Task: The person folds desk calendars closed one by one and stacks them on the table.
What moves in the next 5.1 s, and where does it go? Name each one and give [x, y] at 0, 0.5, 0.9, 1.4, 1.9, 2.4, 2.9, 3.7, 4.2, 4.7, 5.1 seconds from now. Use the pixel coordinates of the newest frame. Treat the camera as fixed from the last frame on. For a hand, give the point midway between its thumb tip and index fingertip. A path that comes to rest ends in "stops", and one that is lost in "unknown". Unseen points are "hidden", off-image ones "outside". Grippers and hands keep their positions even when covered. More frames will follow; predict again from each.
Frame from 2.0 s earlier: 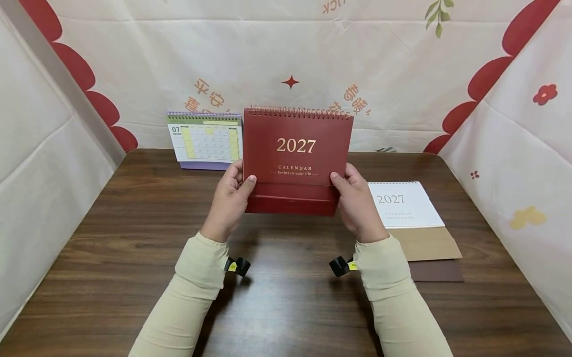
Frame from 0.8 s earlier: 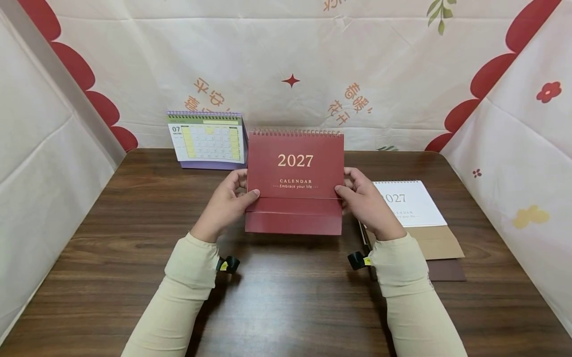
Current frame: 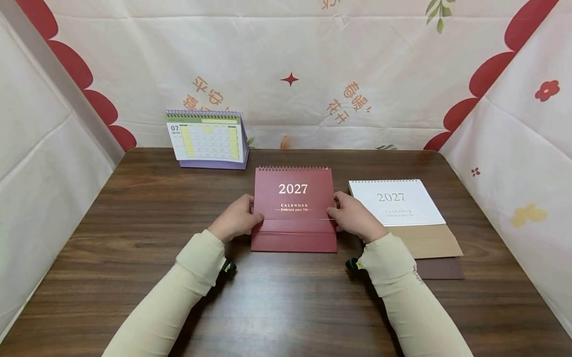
left hand: [270, 212] [271, 219] [270, 223] [269, 220] [269, 220] [269, 220] [272, 210] [290, 208] unknown
right hand: [337, 206] [338, 211] [338, 211] [339, 213] [337, 212] [336, 210] [333, 203] [318, 205] [318, 205] [318, 206] [331, 201]

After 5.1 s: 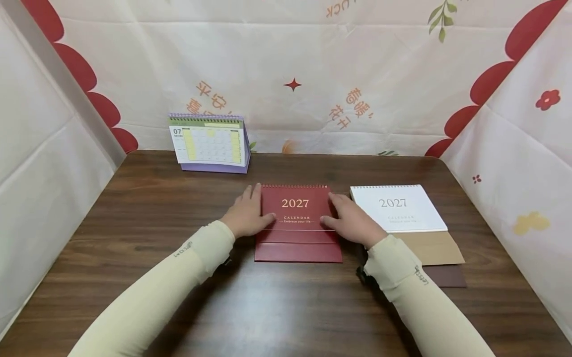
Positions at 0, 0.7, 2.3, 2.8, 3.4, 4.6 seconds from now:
red desk calendar: [297, 222] [297, 217] [406, 220] stops
left hand: [277, 201] [270, 212] [376, 209] [388, 223] [385, 233] [199, 158]

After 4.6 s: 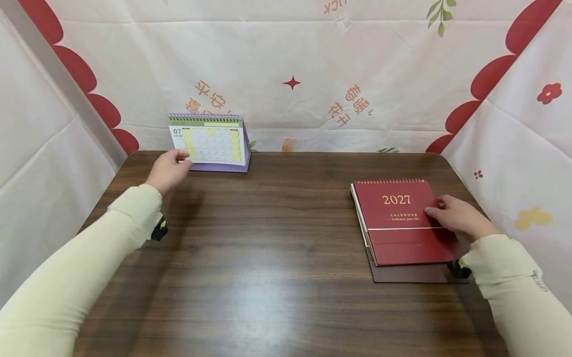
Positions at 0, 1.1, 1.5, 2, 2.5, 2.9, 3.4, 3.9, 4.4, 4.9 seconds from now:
purple desk calendar: [210, 143] [210, 143] [211, 147] [214, 150] [214, 155] stops
left hand: [199, 158] [186, 130] [186, 134] [193, 131] [197, 132] stops
right hand: [442, 202] [302, 170] [277, 166] [251, 151] [245, 163] [241, 169] [244, 171] [251, 161] [254, 155] [246, 152]

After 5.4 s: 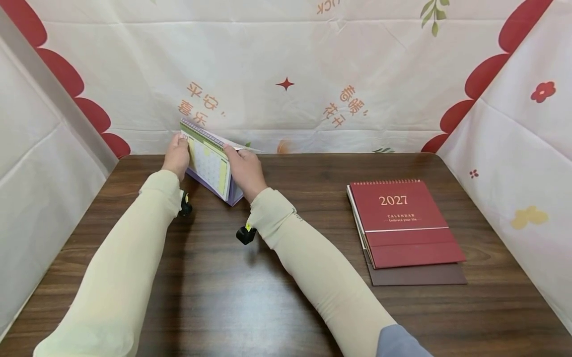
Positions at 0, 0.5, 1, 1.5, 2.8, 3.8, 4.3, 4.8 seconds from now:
left hand: [194, 133] [193, 132] [195, 134] [193, 133] [124, 45] [198, 112] [210, 120] [210, 122]

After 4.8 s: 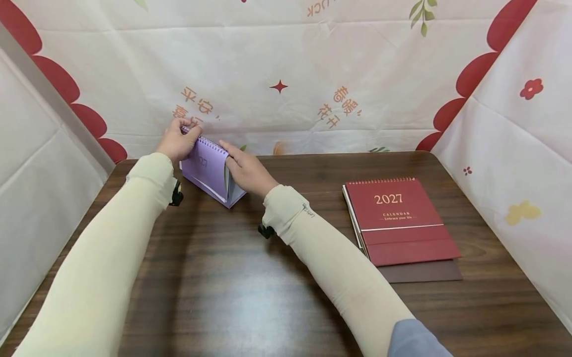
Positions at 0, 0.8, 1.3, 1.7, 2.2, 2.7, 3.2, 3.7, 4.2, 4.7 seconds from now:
purple desk calendar: [208, 169] [208, 168] [208, 168] [207, 168] [207, 169] [208, 169] [208, 168] [206, 166] [205, 167] [221, 168]
left hand: [205, 126] [204, 125] [204, 126] [204, 125] [204, 125] [204, 126] [191, 119] [192, 144] [188, 148] [199, 157]
right hand: [232, 147] [230, 155] [230, 156] [231, 157] [231, 158] [232, 159] [232, 159] [235, 164] [240, 163] [266, 154]

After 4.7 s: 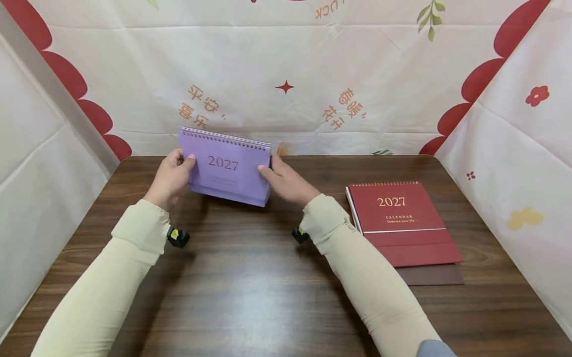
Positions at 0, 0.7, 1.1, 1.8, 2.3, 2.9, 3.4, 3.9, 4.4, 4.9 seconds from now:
purple desk calendar: [226, 167] [270, 170] [284, 173] [286, 176] [285, 187] [281, 186] [284, 186] [285, 199] [284, 213] [284, 218]
left hand: [205, 156] [241, 163] [256, 166] [256, 168] [256, 167] [252, 167] [257, 180] [259, 191] [259, 209] [259, 214]
right hand: [271, 154] [317, 153] [331, 166] [335, 168] [337, 162] [327, 179] [329, 184] [330, 200] [328, 214] [326, 216]

